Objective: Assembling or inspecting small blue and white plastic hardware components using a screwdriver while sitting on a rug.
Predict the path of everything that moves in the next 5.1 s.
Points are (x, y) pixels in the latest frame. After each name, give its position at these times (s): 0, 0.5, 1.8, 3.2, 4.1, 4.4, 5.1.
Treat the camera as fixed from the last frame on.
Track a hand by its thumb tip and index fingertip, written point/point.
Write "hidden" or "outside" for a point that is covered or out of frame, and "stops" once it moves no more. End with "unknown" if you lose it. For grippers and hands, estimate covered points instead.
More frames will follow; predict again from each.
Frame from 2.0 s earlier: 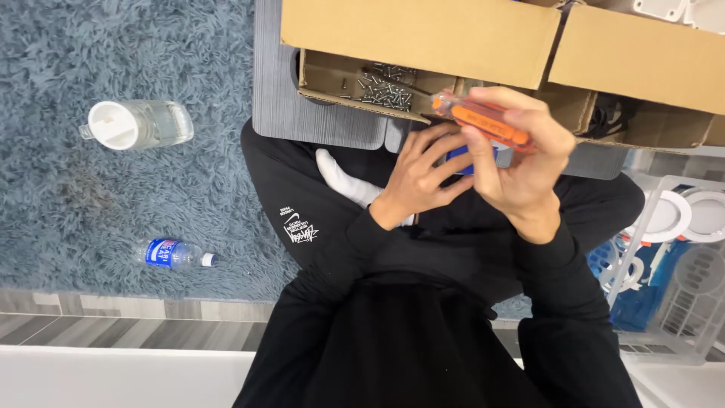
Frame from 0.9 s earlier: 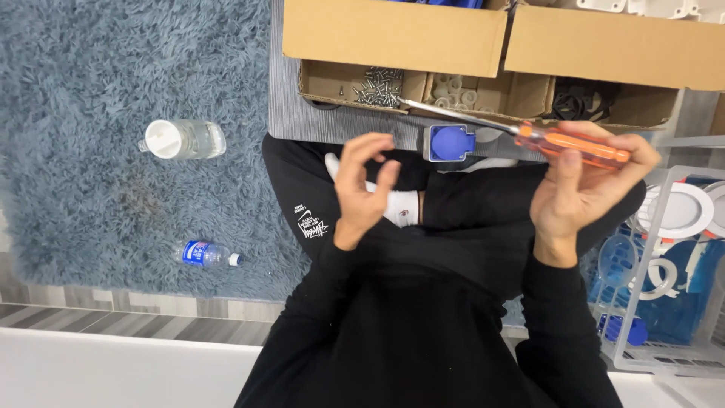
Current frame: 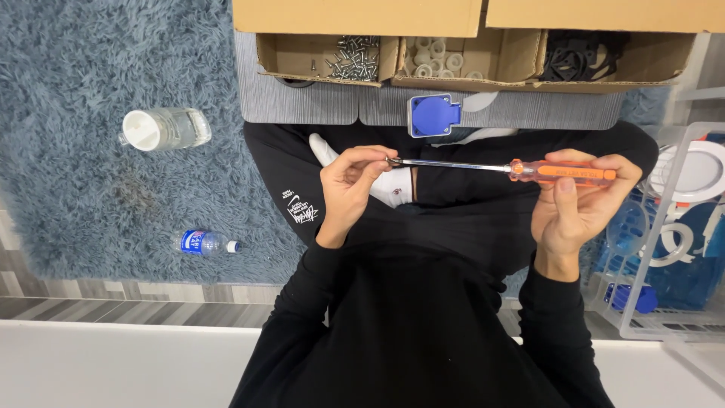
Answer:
orange-handled screwdriver: (517, 170) (512, 170) (357, 159) (426, 167) (432, 176) (438, 176) (434, 169)
white socket box with blue cap: (433, 117) (433, 117) (436, 115) (448, 133) (442, 133) stops
left hand: (385, 166)/(384, 158) (382, 167)/(381, 159) (376, 172)/(340, 147) (454, 184)/(467, 135) (462, 198)/(478, 134) (430, 173)/(475, 134) (456, 183)/(469, 131)
right hand: (564, 180)/(603, 165) (558, 179)/(597, 165) (424, 134)/(454, 98) (424, 137)/(452, 104) stops

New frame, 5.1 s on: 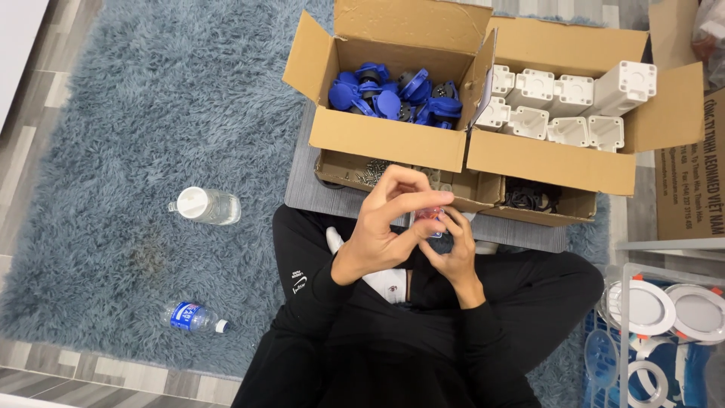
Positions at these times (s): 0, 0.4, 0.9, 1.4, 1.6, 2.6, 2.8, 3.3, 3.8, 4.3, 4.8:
orange-handled screwdriver: (429, 214) (427, 216) (427, 216) (425, 218) (423, 217) (425, 226) (427, 232) (429, 237) (429, 233) (425, 230) (416, 232)
left hand: (442, 225)/(449, 194) (442, 240)/(453, 193) (420, 209)/(451, 190) (419, 218)/(447, 197) (432, 222)/(444, 192) (430, 233)/(445, 209) (444, 250)/(449, 212) (443, 245)/(448, 219) (437, 235)/(448, 215) (429, 233)/(443, 213) (413, 239)/(423, 220)

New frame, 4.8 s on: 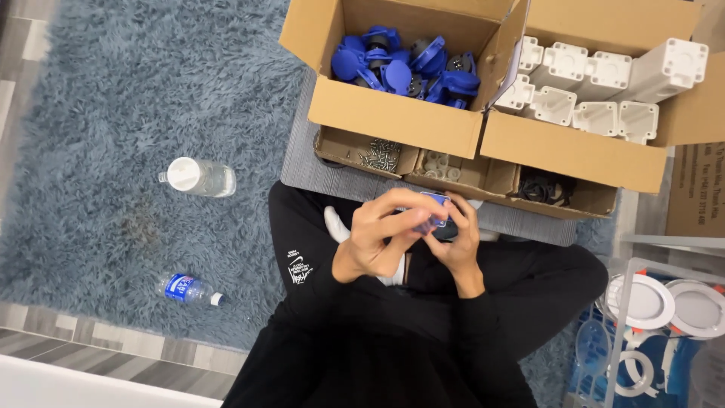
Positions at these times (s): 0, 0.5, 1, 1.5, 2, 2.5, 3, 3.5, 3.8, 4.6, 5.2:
orange-handled screwdriver: (424, 224) (433, 230) (285, 183) (323, 162) (318, 165) (306, 179) (306, 195) (354, 251) (357, 249) (359, 241) (353, 239)
small silver screw: hidden hidden hidden hidden (369, 142) (367, 149) (367, 159) (431, 246) stops
left hand: (420, 231)/(433, 213) (431, 232)/(439, 217) (294, 190)/(199, 210) (338, 165)/(272, 167) (329, 171)/(248, 179) (314, 181)/(224, 198) (317, 199)/(218, 226) (362, 265)/(265, 240) (362, 261)/(277, 233) (360, 246)/(280, 220) (353, 245)/(269, 220)
right hand: (420, 223)/(446, 200) (421, 239)/(445, 200) (421, 228)/(445, 209) (420, 230)/(447, 213) (420, 227)/(447, 208) (417, 230)/(446, 205) (428, 238)/(455, 219) (426, 248)/(423, 233) (430, 250)/(426, 240) (442, 246)/(443, 241) (437, 249)/(440, 245)

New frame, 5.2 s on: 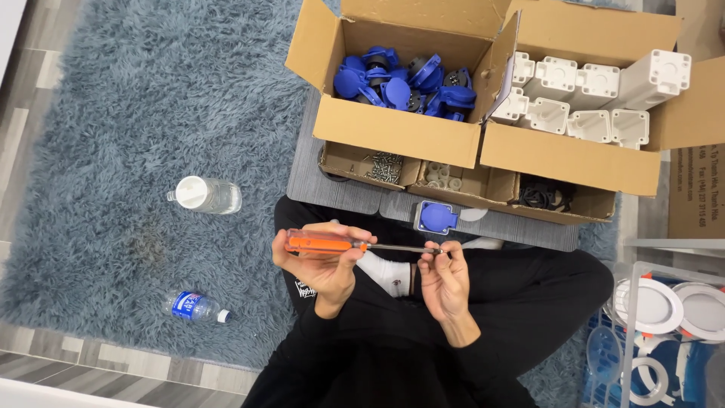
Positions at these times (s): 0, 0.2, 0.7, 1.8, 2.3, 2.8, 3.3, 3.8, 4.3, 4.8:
orange-handled screwdriver: (360, 245) (358, 249) (348, 232) (413, 196) (425, 194) (429, 189) (438, 201) stops
small silver screw: (437, 252) (437, 249) (408, 221) hidden hidden hidden hidden hidden hidden hidden
left hand: (360, 250)/(279, 229) (357, 258)/(274, 235) (355, 243)/(268, 227) (434, 216)/(404, 180) (436, 205)/(438, 183) (425, 191)/(444, 174) (427, 197)/(462, 180) (435, 218)/(465, 183) (455, 228)/(459, 182) (443, 213)/(451, 173)
right hand: (442, 252)/(444, 248) (438, 251)/(438, 244) (412, 222)/(446, 206) (424, 237)/(445, 212) stops

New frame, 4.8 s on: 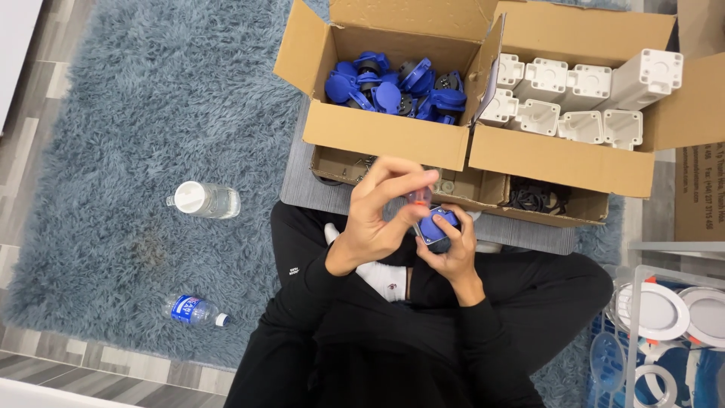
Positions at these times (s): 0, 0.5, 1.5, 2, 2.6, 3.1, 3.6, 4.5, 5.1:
orange-handled screwdriver: (419, 199) (420, 203) (416, 205) (417, 203) (416, 204) (419, 205) (417, 205) (409, 209) (411, 214)
left hand: (427, 210)/(435, 171) (412, 199)/(441, 178) (431, 222)/(435, 174) (427, 214)/(431, 174) (418, 208)/(436, 180) (435, 220)/(439, 175) (426, 210)/(438, 178) (410, 195)/(435, 169) (429, 224)/(438, 187)

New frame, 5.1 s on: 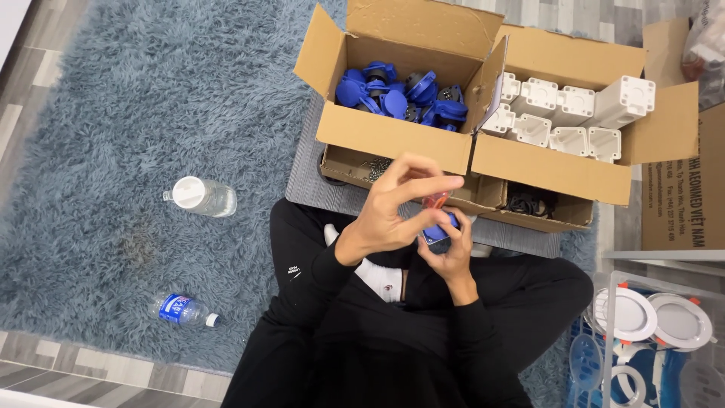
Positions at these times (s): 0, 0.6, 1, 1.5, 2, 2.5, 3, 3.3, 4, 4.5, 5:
orange-handled screwdriver: (436, 199) (443, 199) (443, 194) (450, 300) (413, 343) (401, 338) stops
white socket box with blue cap: (439, 229) (437, 228) (437, 227) (437, 224) (444, 231) (436, 272) (421, 275) (416, 272) (418, 264) stops
left hand: (447, 214)/(457, 178) (432, 197)/(459, 174) (449, 208)/(455, 173) (452, 314)/(468, 295) (422, 355)/(436, 340) (400, 264)/(411, 249) (408, 268)/(420, 255) (403, 268)/(415, 251) (417, 289)/(413, 250) (404, 263)/(414, 247) (414, 295)/(419, 247)
right hand: (417, 236)/(438, 218) (416, 236)/(437, 216) (416, 235)/(437, 215) (418, 234)/(437, 213) (428, 243)/(450, 221) (423, 283)/(445, 260) (407, 286)/(423, 262) (406, 290)/(423, 258) (416, 279)/(429, 249) (418, 289)/(426, 253) (428, 273)/(428, 248)

